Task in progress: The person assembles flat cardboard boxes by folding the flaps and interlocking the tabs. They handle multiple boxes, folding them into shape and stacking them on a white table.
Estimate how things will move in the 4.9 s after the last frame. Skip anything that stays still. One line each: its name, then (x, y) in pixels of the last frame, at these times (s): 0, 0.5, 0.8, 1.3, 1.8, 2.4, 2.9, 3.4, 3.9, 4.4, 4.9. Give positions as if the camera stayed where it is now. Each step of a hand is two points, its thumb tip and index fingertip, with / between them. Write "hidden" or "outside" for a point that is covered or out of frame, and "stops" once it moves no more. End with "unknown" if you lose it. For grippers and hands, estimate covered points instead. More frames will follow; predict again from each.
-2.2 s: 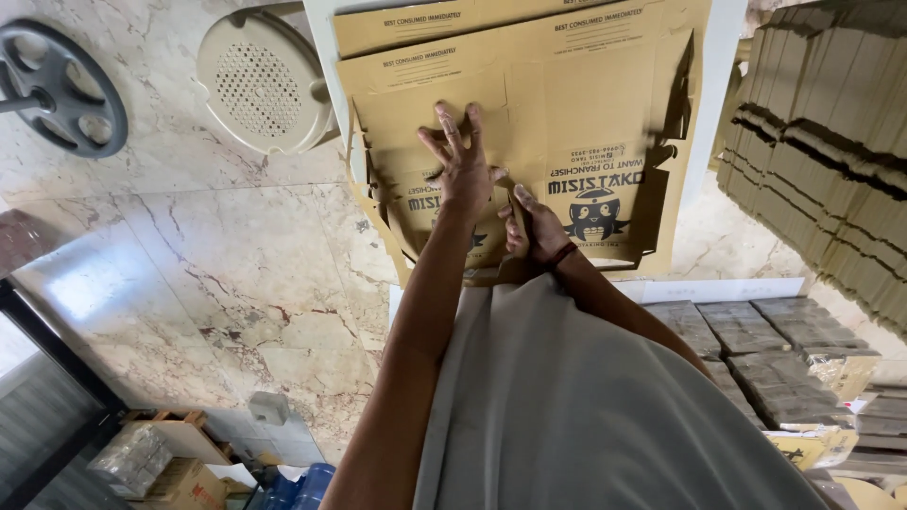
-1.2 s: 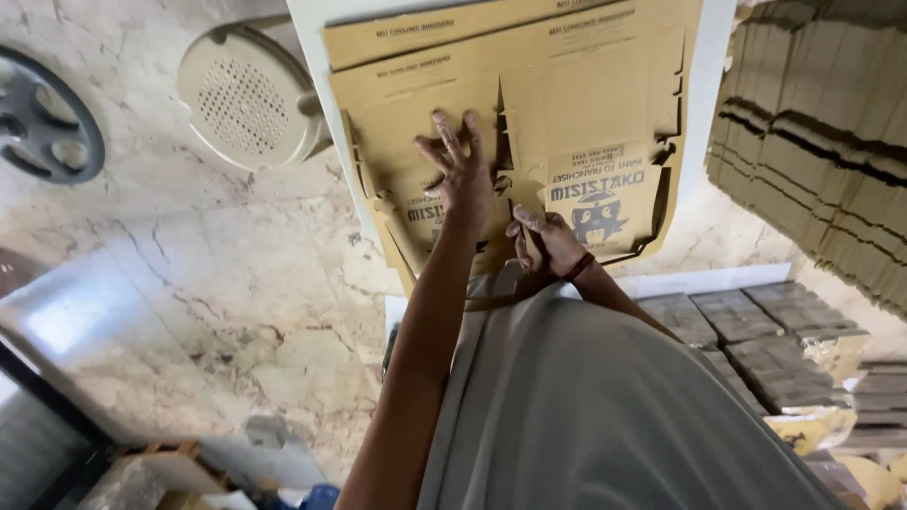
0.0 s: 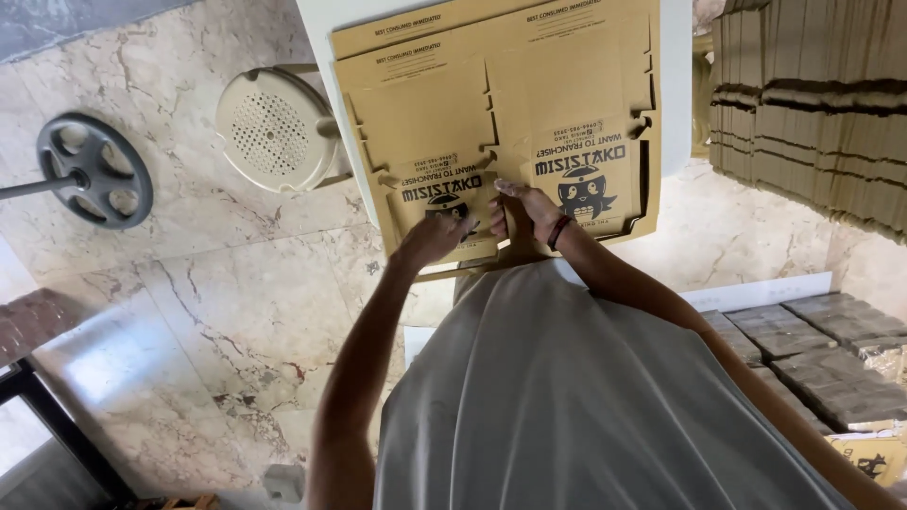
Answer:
large die-cut printed cardboard sheet: (499, 135) (501, 129) (504, 135) (497, 129) (491, 127) (495, 127) (496, 122) (504, 103) (501, 129) (495, 135) (477, 196)
left hand: (473, 218)/(462, 243) (508, 153)/(511, 185) (513, 136)/(531, 163) (513, 133)/(524, 158) (517, 138)/(528, 161) (485, 136)/(505, 160) (492, 119)/(517, 142) (532, 92)/(535, 123) (530, 182)/(515, 198) (453, 61)/(436, 18) (381, 160)/(375, 134)
right hand: (494, 188)/(491, 194) (524, 146)/(543, 175) (519, 154)/(547, 179) (521, 145)/(540, 171) (485, 127)/(516, 143) (504, 133)/(531, 149) (514, 142)/(525, 154) (499, 115)/(492, 119) (531, 108)/(548, 140) (536, 232)/(518, 239) (505, 269)/(509, 271)

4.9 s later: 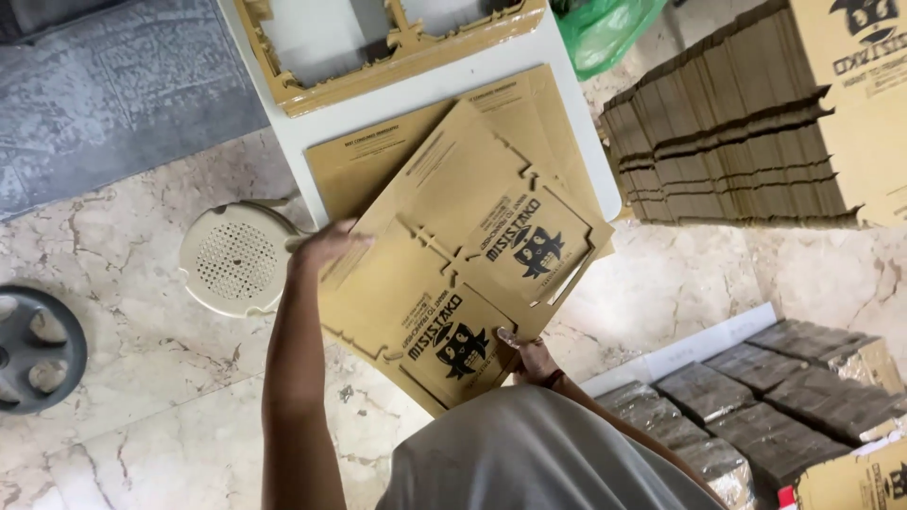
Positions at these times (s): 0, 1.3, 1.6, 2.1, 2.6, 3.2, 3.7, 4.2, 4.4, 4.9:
large die-cut printed cardboard sheet: (456, 262) (476, 254) (468, 242) (458, 222) (467, 217) (471, 210) (457, 207) (443, 212) (447, 206) (464, 203)
left hand: (368, 235)/(357, 221) (415, 375)/(411, 362) (373, 363)/(350, 367) (381, 354)/(367, 348) (570, 255)/(529, 212) (568, 244)/(553, 190) (576, 251)/(561, 191) (562, 250)/(559, 193) (569, 252)/(560, 191) (593, 253)/(561, 194)
right hand: (495, 332)/(498, 336) (598, 289)/(601, 283) (594, 288)/(595, 278) (594, 275)/(595, 271) (599, 269)/(598, 271) (602, 258)/(608, 267) (601, 254)/(590, 251) (588, 251)/(585, 251) (593, 249)/(591, 248) (597, 238)/(595, 258)

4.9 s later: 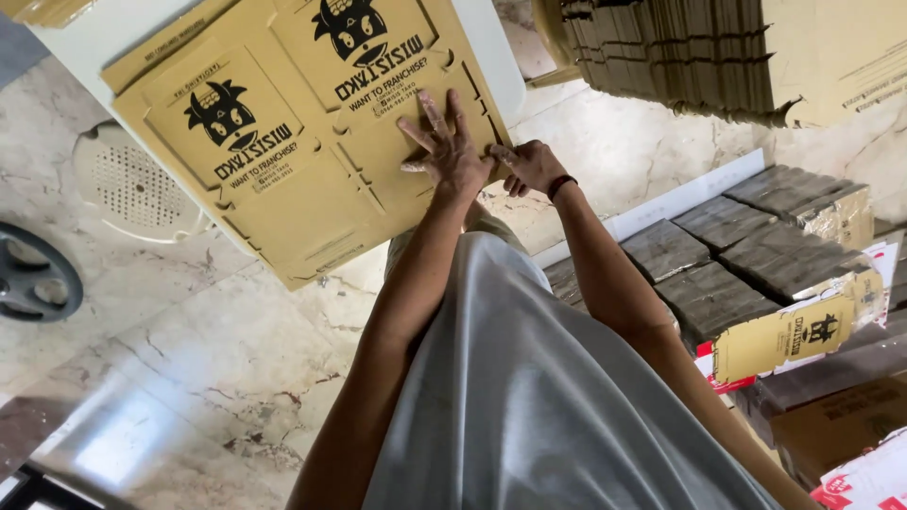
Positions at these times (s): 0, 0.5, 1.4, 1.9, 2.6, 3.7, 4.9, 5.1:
large die-cut printed cardboard sheet: (319, 127) (328, 123) (324, 130) (327, 144) (337, 147) (332, 152) (320, 146) (316, 144)
left hand: (496, 165)/(447, 95) (454, 166)/(454, 93) (397, 196)/(448, 173) (392, 184)/(446, 170) (391, 194)/(444, 167) (374, 185)/(430, 163) (373, 169)/(433, 145) (375, 170)/(431, 145)
right hand: (491, 152)/(496, 172) (487, 154)/(494, 181) (444, 186)/(454, 205) (427, 202)/(432, 215) (399, 227)/(398, 232) (384, 207)/(382, 231) (387, 211)/(387, 227) (387, 210)/(384, 222)

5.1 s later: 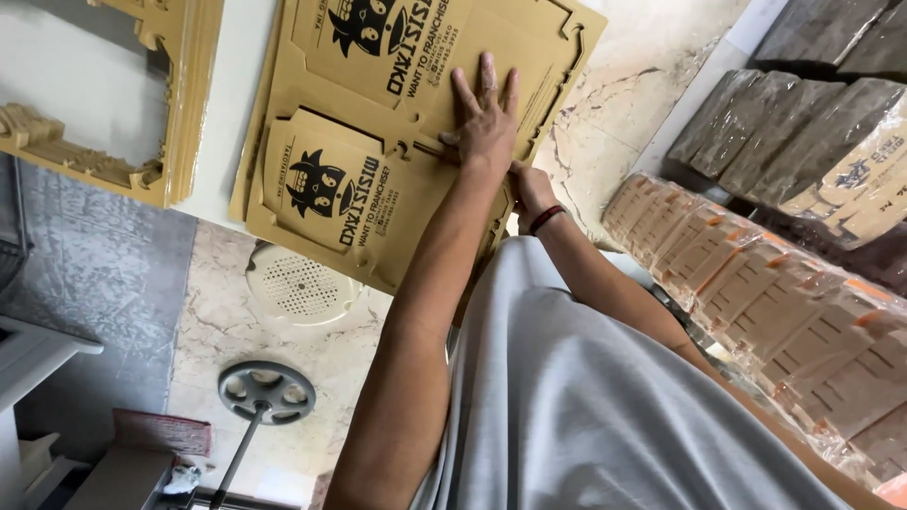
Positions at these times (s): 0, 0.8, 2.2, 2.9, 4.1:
large die-cut printed cardboard sheet: (414, 144) (418, 126) (429, 107) (415, 113) (407, 158)
single printed cardboard box blank: hidden hidden outside (478, 19) outside
left hand: (477, 131)/(516, 66) (477, 142)/(513, 86) outside/(509, 29) outside/(507, 27) outside
right hand: (508, 163)/(513, 176) (527, 141)/(524, 155) (606, 79)/(605, 71) (604, 55)/(595, 72) outside

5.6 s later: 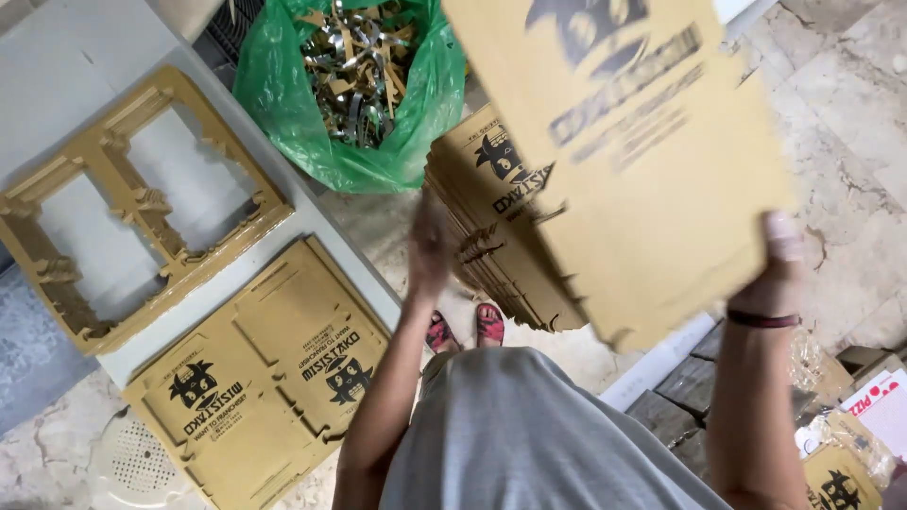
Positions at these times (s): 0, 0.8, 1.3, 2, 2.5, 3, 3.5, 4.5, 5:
large die-cut printed cardboard sheet: (266, 382) (266, 382) (266, 382) (266, 382) (266, 382) (295, 382) (290, 405) (299, 416) (274, 404)
single printed cardboard box blank: (631, 156) (535, 208) (533, 210) (522, 211) hidden hidden hidden hidden hidden
left hand: (447, 205)/(435, 182) (428, 143)/(440, 137) (429, 159)/(411, 147) (516, 288)/(472, 274) (262, 502)/outside outside outside (291, 449)/(245, 418) (295, 441)/(322, 427)
right hand: (759, 195)/(738, 171) (650, 228)/(641, 234) (645, 198)/(641, 199) (588, 194)/(601, 200) (445, 418)/(435, 416) (342, 462)/(347, 459) (297, 452)/(304, 462) (306, 462)/(303, 451) (304, 466)/(314, 465)

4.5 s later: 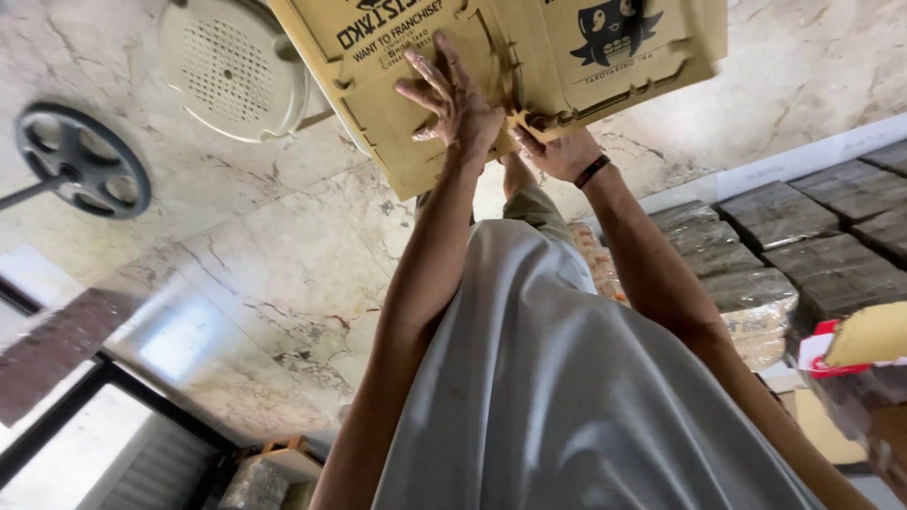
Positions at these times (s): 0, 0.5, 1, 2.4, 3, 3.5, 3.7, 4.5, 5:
large die-cut printed cardboard sheet: (496, 64) (471, 31) (456, 16) (462, 15) (483, 11) (480, 21) (477, 26) (436, 35) (436, 38)
left hand: (480, 110)/(433, 38) (502, 97)/(551, 87) (502, 107)/(502, 106) (499, 126)/(446, 45) (498, 121)/(452, 46) (466, 127)/(461, 49) (444, 136)/(458, 70) (428, 141)/(482, 128) (405, 126)/(480, 132)
right hand: (519, 131)/(512, 116) (527, 134)/(537, 138) (504, 129)/(522, 119) (532, 88)/(534, 106) (505, 128)/(510, 144) (498, 144)/(494, 156) (474, 147)/(474, 164) (477, 138)/(475, 172) (434, 169)/(433, 190)

